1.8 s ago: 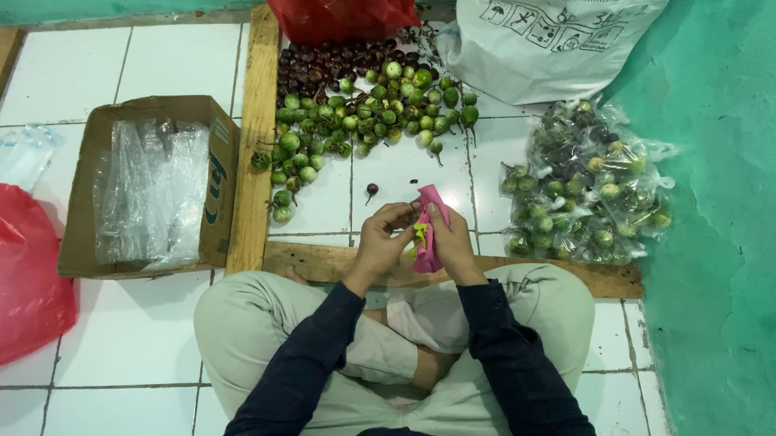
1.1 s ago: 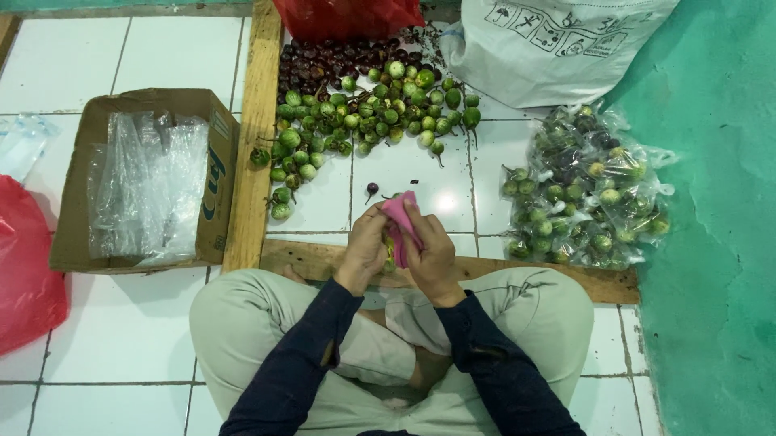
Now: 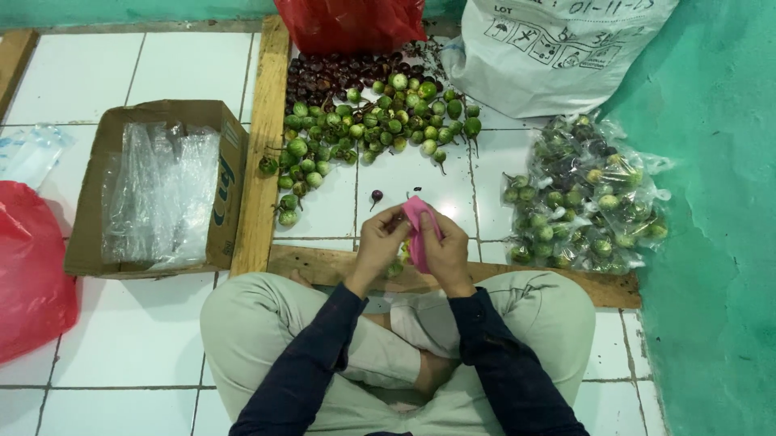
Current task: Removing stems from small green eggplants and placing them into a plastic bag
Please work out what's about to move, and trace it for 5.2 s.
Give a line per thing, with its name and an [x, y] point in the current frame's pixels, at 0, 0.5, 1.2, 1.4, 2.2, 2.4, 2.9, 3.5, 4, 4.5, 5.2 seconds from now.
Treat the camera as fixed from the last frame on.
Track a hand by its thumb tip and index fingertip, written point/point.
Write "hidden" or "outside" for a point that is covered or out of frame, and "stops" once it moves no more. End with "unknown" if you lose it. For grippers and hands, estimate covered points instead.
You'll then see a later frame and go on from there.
pink cloth: [417, 228] [403, 240] [412, 275] [416, 293] [419, 279] [413, 251] [414, 242] [414, 243] [416, 235] [385, 235] [393, 232]
small green eggplant: hidden hidden hidden hidden hidden hidden hidden [394, 226] [396, 220] [385, 215] [380, 211]
left hand: [414, 221]/[410, 204] [398, 231]/[402, 218] [405, 269]/[400, 245] [412, 271]/[401, 248] [409, 261]/[409, 240] [399, 237]/[397, 218] [406, 238]/[400, 213] [406, 236]/[399, 204] [393, 225]/[390, 213] [379, 224]/[383, 218] [375, 213]/[374, 198]
right hand: [422, 216]/[419, 206] [406, 232]/[403, 216] [416, 244]/[409, 259] [422, 258]/[412, 280] [425, 247]/[415, 270] [413, 220]/[406, 235] [416, 214]/[410, 232] [394, 218]/[395, 243] [417, 211]/[413, 217] [389, 238]/[385, 207] [392, 230]/[400, 200]

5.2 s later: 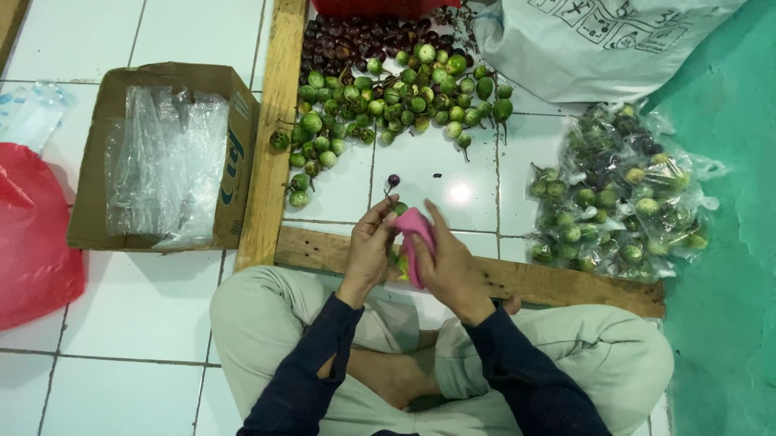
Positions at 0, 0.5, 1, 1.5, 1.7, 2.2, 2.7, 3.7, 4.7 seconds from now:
pink cloth: [415, 240] [440, 246] [439, 242] [435, 247] [433, 245] [426, 244] [428, 242] [420, 246] [428, 228]
small green eggplant: [400, 211] [426, 230] [425, 227] [422, 230] [420, 227] [415, 228] [416, 227] [407, 223] hidden
left hand: [395, 213]/[394, 196] [430, 240]/[431, 218] [426, 231]/[423, 211] [417, 228]/[417, 220] [422, 233]/[421, 220] [423, 235]/[418, 217] [423, 237]/[420, 215] [408, 216]/[413, 226] [421, 227]/[421, 216]
right hand: [413, 238]/[423, 203] [436, 221]/[435, 224] [440, 217]/[441, 222] [434, 222]/[436, 226] [430, 222]/[436, 226] [427, 221]/[425, 233] [419, 222]/[426, 233] [417, 233]/[419, 244] [427, 222]/[428, 200]

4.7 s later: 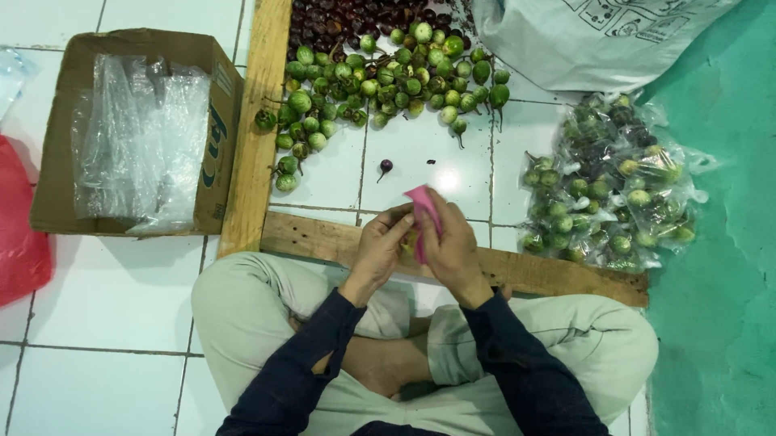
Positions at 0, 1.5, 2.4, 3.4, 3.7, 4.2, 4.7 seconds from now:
pink cloth: [423, 218] [423, 262] stops
small clear plastic bag: hidden hidden hidden [101, 206] [128, 144] [361, 161] [405, 236]
left hand: [415, 217]/[415, 205] [369, 249]/[358, 245] [239, 205]/[226, 198] [86, 206]/[81, 203] [140, 198]/[135, 190] [308, 218]/[314, 224] [391, 227]/[385, 217]
right hand: [423, 212]/[424, 188] [413, 272]/[434, 254] [249, 226]/[247, 212] [112, 178]/[108, 172] [135, 129]/[131, 125] [423, 130]/[422, 133] [412, 243]/[406, 215]

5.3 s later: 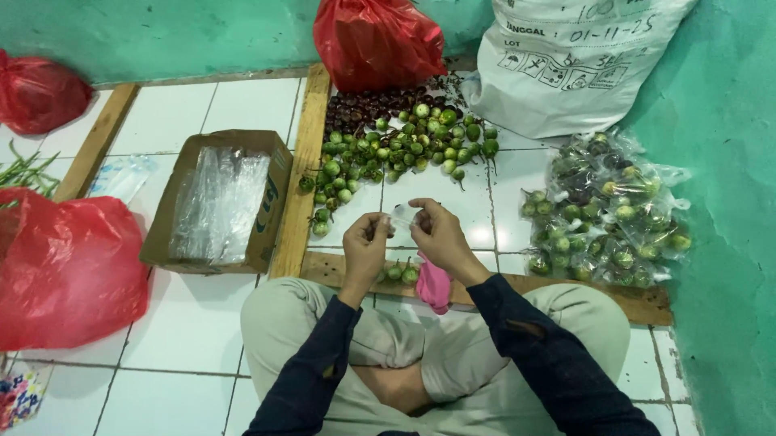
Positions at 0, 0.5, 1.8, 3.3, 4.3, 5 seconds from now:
small green eggplant: [410, 275] [410, 275] [410, 275] [409, 226] [407, 229] hidden
left hand: [385, 220]/[392, 219] [402, 219]/[406, 224] [373, 211]/[375, 212] [396, 224]/[397, 226] [395, 228]/[399, 224] [375, 219]/[382, 216]
right hand: [415, 229]/[410, 206] [422, 208]/[412, 209] [398, 252]/[412, 234] [407, 234]/[413, 220] [414, 221]/[419, 227] [400, 280]/[393, 262]

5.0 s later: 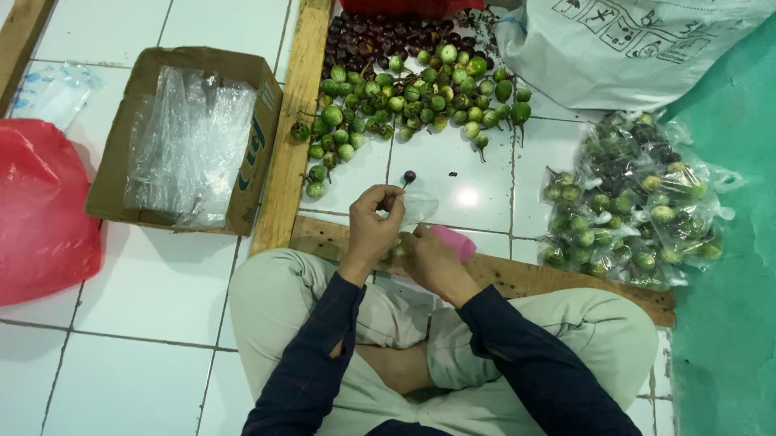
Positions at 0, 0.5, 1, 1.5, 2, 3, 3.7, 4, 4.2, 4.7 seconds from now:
small clear plastic bag: [418, 206] [415, 209] [415, 209] [412, 211] [409, 216] [401, 214] [405, 215] [412, 216] stops
small green eggplant: [398, 251] [398, 251] [390, 252] [383, 254] [414, 214] hidden hidden hidden hidden hidden
left hand: [396, 198]/[404, 195] [395, 198]/[400, 195] [393, 197]/[400, 195] [391, 196]/[396, 192] [396, 199]/[400, 193] [383, 196]/[387, 191] [392, 199]/[396, 195] [405, 206]/[411, 201] [406, 210]/[408, 203] [400, 215]/[406, 206]
right hand: [408, 262]/[402, 240] [412, 250]/[407, 243] [380, 273]/[386, 252] [386, 264]/[389, 251] [413, 224]/[413, 207] [373, 278]/[372, 277] [419, 211]/[415, 210] [418, 210]/[437, 181] [423, 212]/[424, 204] [432, 217]/[424, 205]

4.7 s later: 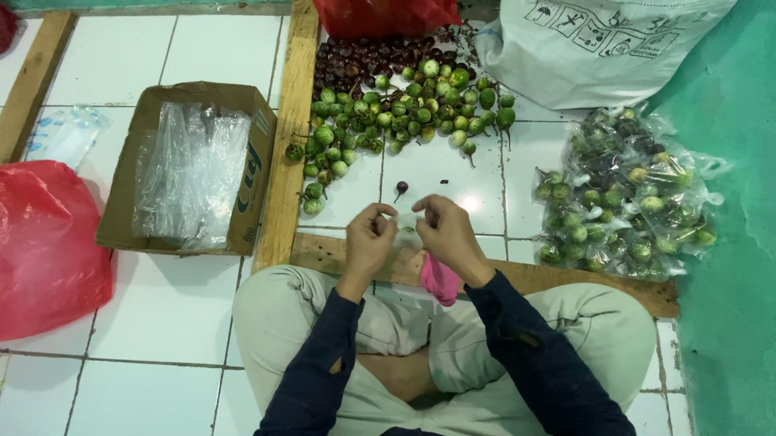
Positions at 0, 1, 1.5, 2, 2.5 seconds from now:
small clear plastic bag: [406, 230] [412, 233] [418, 235] [411, 233] [431, 233]
left hand: [392, 226]/[397, 217] [401, 221]/[405, 220] [401, 220]/[405, 217] [394, 221]/[402, 208] [421, 239]/[433, 237]
right hand: [423, 226]/[414, 215] [427, 232]/[418, 224] [438, 237]/[421, 212] [418, 229]/[413, 232] [439, 205]/[437, 221]

